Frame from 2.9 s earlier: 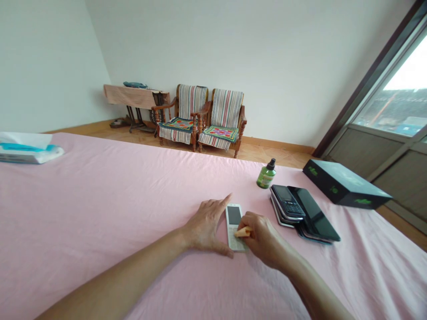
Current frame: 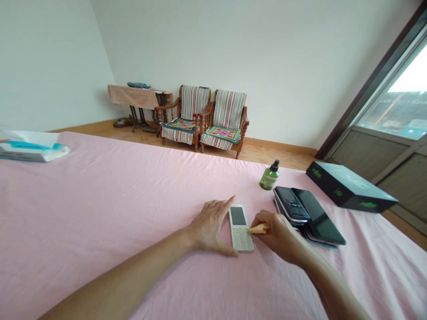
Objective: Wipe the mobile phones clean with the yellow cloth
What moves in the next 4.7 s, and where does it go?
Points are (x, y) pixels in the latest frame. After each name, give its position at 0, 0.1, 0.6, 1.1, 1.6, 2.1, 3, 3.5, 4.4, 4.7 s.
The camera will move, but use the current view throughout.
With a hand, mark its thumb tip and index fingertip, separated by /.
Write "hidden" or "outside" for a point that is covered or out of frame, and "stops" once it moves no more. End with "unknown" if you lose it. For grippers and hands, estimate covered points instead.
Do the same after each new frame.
yellow cloth: (258, 229) (257, 227) (254, 237) (242, 237) (238, 240) (244, 239) (256, 231) (255, 241) (251, 232) (252, 239)
right hand: (259, 233)/(255, 235) (257, 234)/(253, 237) (259, 241)/(252, 242) (251, 241)/(242, 243) (245, 242)/(238, 246) (254, 242)/(242, 243) (257, 234)/(252, 236) (257, 246)/(252, 248) (255, 235)/(249, 238) (258, 244)/(253, 246)

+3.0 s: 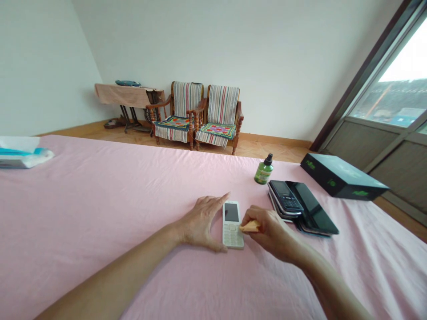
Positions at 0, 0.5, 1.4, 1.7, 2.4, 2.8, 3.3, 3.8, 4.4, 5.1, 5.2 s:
white and green keypad phone: (232, 224) (233, 224) (233, 223) (232, 223) (232, 223) (230, 217) (232, 223) (231, 220) (232, 223) (235, 216) (234, 214)
yellow cloth: (250, 228) (250, 238) (245, 228) (246, 236) (240, 238) (228, 239) (242, 238) (232, 244) (243, 235) (238, 238) (236, 235)
left hand: (226, 255)/(231, 193) (226, 256)/(231, 194) (227, 254)/(230, 194) (228, 255)/(230, 193) (227, 252)/(230, 193) (227, 250)/(232, 194) (227, 255)/(231, 193) (228, 254)/(231, 193) (228, 255)/(230, 193) (227, 241)/(229, 191) (228, 248)/(232, 194)
right hand: (252, 231)/(246, 233) (251, 243)/(247, 245) (249, 232)/(243, 235) (253, 241)/(248, 242) (243, 242)/(242, 246) (233, 245)/(235, 250) (249, 242)/(243, 247) (238, 245)/(233, 251) (248, 236)/(244, 240) (240, 239)/(240, 244) (239, 236)/(239, 240)

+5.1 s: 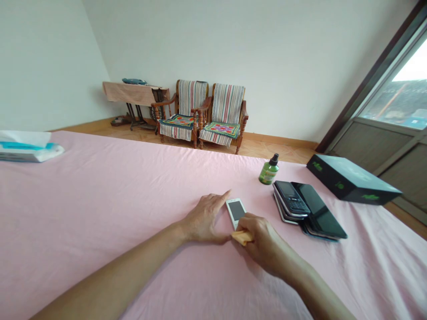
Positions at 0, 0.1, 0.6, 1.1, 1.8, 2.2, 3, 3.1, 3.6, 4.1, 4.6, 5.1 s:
white and green keypad phone: (238, 215) (237, 212) (235, 218) (232, 216) (230, 212) (230, 211) (232, 216) (232, 216) (233, 216) (233, 218) (232, 213) (232, 213)
yellow cloth: (242, 237) (239, 234) (249, 225) (246, 234) (233, 232) (234, 231) (244, 233) (246, 233) (261, 222) (259, 236) (232, 226) (232, 242)
right hand: (243, 238)/(243, 243) (242, 235)/(243, 240) (248, 225)/(247, 230) (246, 235)/(245, 241) (235, 236)/(234, 239) (231, 236)/(235, 239) (241, 236)/(242, 238) (244, 236)/(244, 239) (260, 220)/(257, 222) (255, 236)/(249, 239) (233, 226)/(226, 230) (233, 240)/(231, 252)

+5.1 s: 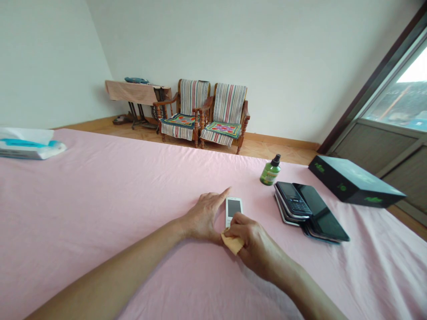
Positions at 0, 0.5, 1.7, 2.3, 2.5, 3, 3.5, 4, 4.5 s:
white and green keypad phone: (233, 213) (235, 220) (234, 221) (234, 222) (235, 224) (234, 219) (231, 206) (236, 215) (234, 216)
yellow cloth: (233, 243) (251, 222) (253, 231) (254, 230) (254, 225) (249, 229) (252, 222) (258, 210) (253, 210)
left hand: (228, 245)/(233, 189) (230, 249)/(234, 189) (228, 249)/(234, 191) (230, 254)/(234, 192) (231, 262)/(239, 195) (230, 252)/(244, 203) (226, 222)/(235, 211) (217, 231)/(229, 226) (220, 229)/(231, 223)
right hand: (233, 241)/(231, 252) (252, 225)/(242, 226) (243, 230)/(243, 234) (243, 214)/(243, 218) (245, 210)/(244, 213) (239, 211)/(238, 217) (246, 204)/(244, 210) (258, 210)/(252, 205) (257, 213)/(245, 204)

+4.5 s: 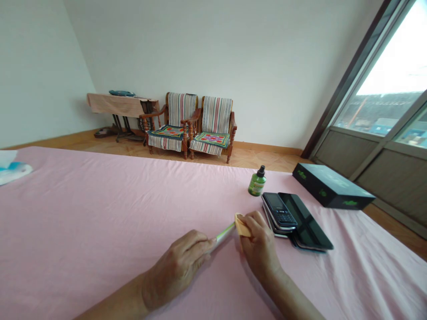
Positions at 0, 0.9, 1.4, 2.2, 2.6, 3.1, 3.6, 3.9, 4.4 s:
white and green keypad phone: (223, 236) (219, 239) (217, 240) (225, 233) (219, 239) (209, 242) (217, 237) stops
yellow cloth: (242, 227) (229, 238) (237, 231) (205, 262) (240, 228) (224, 245) (240, 232) (242, 240) (244, 231)
left hand: (208, 254)/(219, 245) (209, 255)/(221, 247) (209, 252)/(219, 237) (206, 252)/(210, 219) (207, 250)/(211, 245) (208, 247)/(210, 243) (205, 242)/(209, 237) stops
right hand: (246, 230)/(234, 221) (235, 239)/(221, 231) (243, 234)/(230, 223) (209, 260)/(197, 254) (245, 230)/(233, 219) (231, 243)/(216, 232) (243, 230)/(233, 220) (246, 229)/(239, 235) (244, 218)/(238, 220)

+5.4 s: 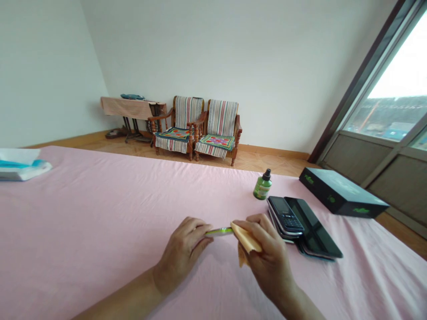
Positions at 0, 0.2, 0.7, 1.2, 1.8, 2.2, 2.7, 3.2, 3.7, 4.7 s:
white and green keypad phone: (219, 232) (214, 236) (215, 236) (213, 236) (213, 235) (213, 235) (232, 229) (238, 227) (225, 238) (225, 237)
yellow cloth: (245, 241) (233, 252) (213, 270) (236, 242) (232, 255) (233, 250) (226, 255) (226, 253) (245, 234) (246, 233)
left hand: (213, 239)/(218, 230) (212, 244)/(220, 234) (211, 250)/(218, 241) (209, 245)/(212, 238) (211, 244)/(214, 239) (208, 243)/(211, 240) (218, 251)/(219, 251) (219, 251)/(217, 254) (216, 250)/(218, 251) (215, 248)/(214, 252)
right hand: (247, 240)/(233, 226) (244, 258)/(221, 234) (223, 267)/(205, 253) (246, 244)/(230, 227) (235, 247)/(223, 235) (233, 239)/(226, 232) (231, 252)/(216, 236) (232, 251)/(217, 240) (252, 237)/(237, 221) (251, 235)/(237, 221)

